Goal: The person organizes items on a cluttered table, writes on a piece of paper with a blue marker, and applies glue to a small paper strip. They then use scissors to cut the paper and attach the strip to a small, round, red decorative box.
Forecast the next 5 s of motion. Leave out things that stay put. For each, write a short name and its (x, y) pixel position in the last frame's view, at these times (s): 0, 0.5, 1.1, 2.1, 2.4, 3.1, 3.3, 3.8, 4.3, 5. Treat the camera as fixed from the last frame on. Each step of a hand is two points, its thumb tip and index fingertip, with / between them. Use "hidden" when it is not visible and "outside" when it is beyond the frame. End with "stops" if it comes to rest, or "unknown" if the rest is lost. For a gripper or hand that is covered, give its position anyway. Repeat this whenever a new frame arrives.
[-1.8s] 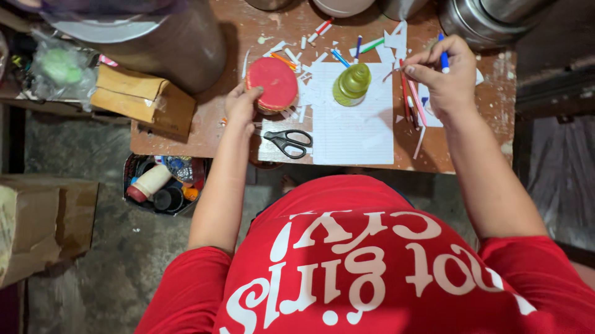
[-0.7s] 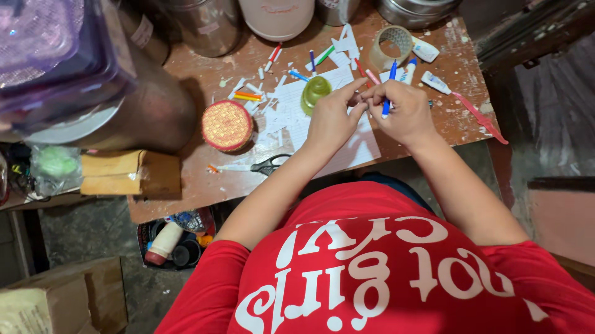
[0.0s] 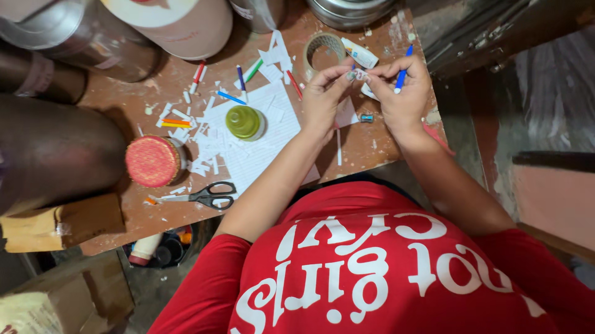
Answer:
blue marker: (403, 71) (396, 125) (373, 160) (439, 121) (404, 92) (372, 87) (362, 85) stops
small white paper label strip: (357, 75) (372, 111) (350, 145) (384, 128) (376, 131) (372, 139) stops
pink knife: (439, 141) (439, 141) (439, 141) (439, 141) (439, 141) (439, 141) (415, 114) (409, 105) (431, 94) (480, 94)
small white glue tube: (369, 92) (369, 92) (369, 92) (369, 92) (369, 92) (369, 92) (369, 92) (383, 91) (377, 82) (392, 104)
left hand: (346, 76)/(346, 66) (357, 112)/(363, 117) (340, 137)/(353, 143) (376, 127)/(369, 128) (368, 130)/(366, 128) (364, 133)/(361, 119) (359, 128)/(356, 117) (376, 98)/(380, 83) (377, 84)/(381, 76) (387, 116)/(390, 87)
right hand: (369, 78)/(391, 73) (378, 134)/(376, 128) (357, 158)/(357, 151) (430, 112)/(426, 119) (382, 88)/(391, 94) unknown

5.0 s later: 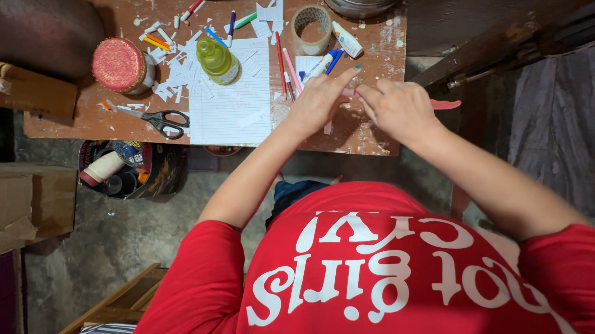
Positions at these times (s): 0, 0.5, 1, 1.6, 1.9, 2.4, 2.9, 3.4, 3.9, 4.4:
pink knife: (435, 105) (341, 113) (385, 136) (384, 141) (383, 148) (372, 152) (363, 154) (373, 140) (376, 139) (380, 136)
small white glue tube: (351, 87) (321, 114) (315, 113) (311, 103) (313, 102) (307, 101) (299, 105) (346, 82) (368, 84) (368, 84)
left hand: (347, 100)/(353, 69) (321, 116)/(328, 106) (312, 109)/(311, 106) (317, 101)/(318, 100) (320, 99)/(319, 99) (321, 101)/(322, 98) (310, 100)/(308, 105) (342, 81)/(334, 71) (364, 64)/(358, 60) (319, 135)/(315, 123)
right hand: (364, 102)/(359, 89) (350, 114)/(344, 106) (342, 123)/(339, 113) (334, 121)/(334, 109) (335, 120)/(334, 108) (337, 122)/(335, 114) (341, 126)/(335, 124) (369, 118)/(361, 113) (370, 126)/(367, 117) (344, 126)/(337, 117)

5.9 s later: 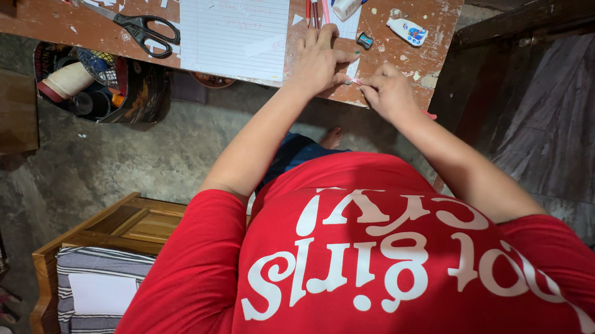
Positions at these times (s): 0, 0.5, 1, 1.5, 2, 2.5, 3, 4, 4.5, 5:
small white paper label strip: (352, 70) (352, 70) (352, 70) (353, 79) (405, 4) outside hidden hidden hidden hidden
pink knife: (428, 114) (429, 112) (425, 106) (417, 61) stops
left hand: (347, 83)/(354, 56) (346, 83)/(354, 55) (342, 76)/(341, 49) (318, 83)/(315, 67) (329, 72)/(325, 53) outside outside outside outside outside
right hand: (363, 88)/(363, 82) (366, 78)/(365, 70) (378, 72)/(384, 67) (346, 112)/(353, 92) (361, 88)/(363, 85) outside outside outside outside outside

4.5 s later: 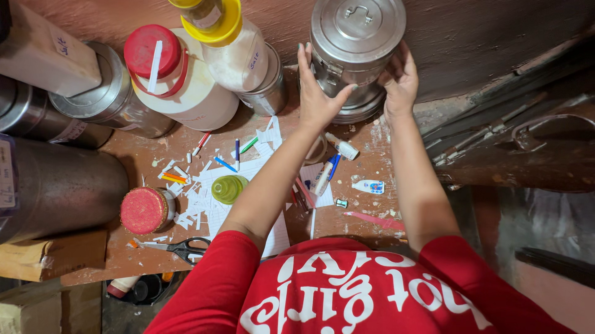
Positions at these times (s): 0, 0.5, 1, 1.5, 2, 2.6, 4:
small white paper slip: hidden hidden hidden hidden hidden (181, 248) (216, 268)
left hand: (353, 87)/(297, 46) (321, 115)/(290, 82) (267, 245)/(259, 228) (221, 301)/(207, 292) (165, 293)/(159, 296) (159, 278)/(152, 278) (203, 269)/(201, 256)
right hand: (381, 76)/(401, 38) (376, 106)/(390, 77) (311, 219)/(295, 207) (269, 263)/(253, 255) (227, 274)/(215, 262) (180, 257)/(175, 249) (216, 270)/(222, 262)

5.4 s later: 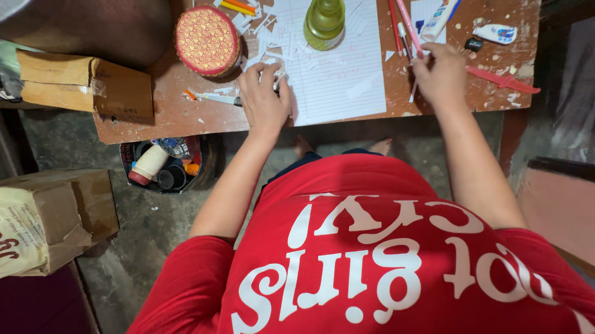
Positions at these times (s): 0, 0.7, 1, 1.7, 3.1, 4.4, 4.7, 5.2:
purple marker: outside outside outside outside (364, 89) stops
left hand: (282, 81)/(277, 66) (292, 73)/(286, 69) (292, 76)/(282, 77) (263, 90)/(254, 89) (330, 107)/(340, 86) (332, 108)/(345, 85) stops
right hand: (421, 58)/(428, 45) (413, 32)/(419, 32) outside outside (357, 90)/(362, 86) stops

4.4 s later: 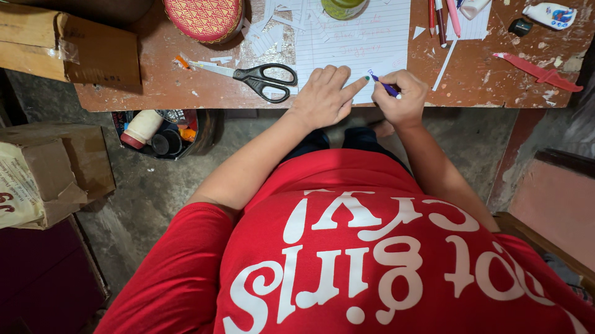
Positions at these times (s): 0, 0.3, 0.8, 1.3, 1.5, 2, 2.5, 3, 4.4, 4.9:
purple marker: (387, 87) (391, 85) (389, 83) (390, 84) (392, 82) (395, 82) (397, 77) (400, 79) (405, 85) (396, 90)
right hand: (379, 81)/(384, 80) (382, 80)/(387, 78) (380, 79)/(385, 77) (382, 80)/(387, 78) (384, 78)/(388, 77) (387, 76)/(390, 75) (389, 74)/(393, 74) (393, 72)/(396, 75) (396, 77)/(399, 80) (387, 84)/(391, 83)

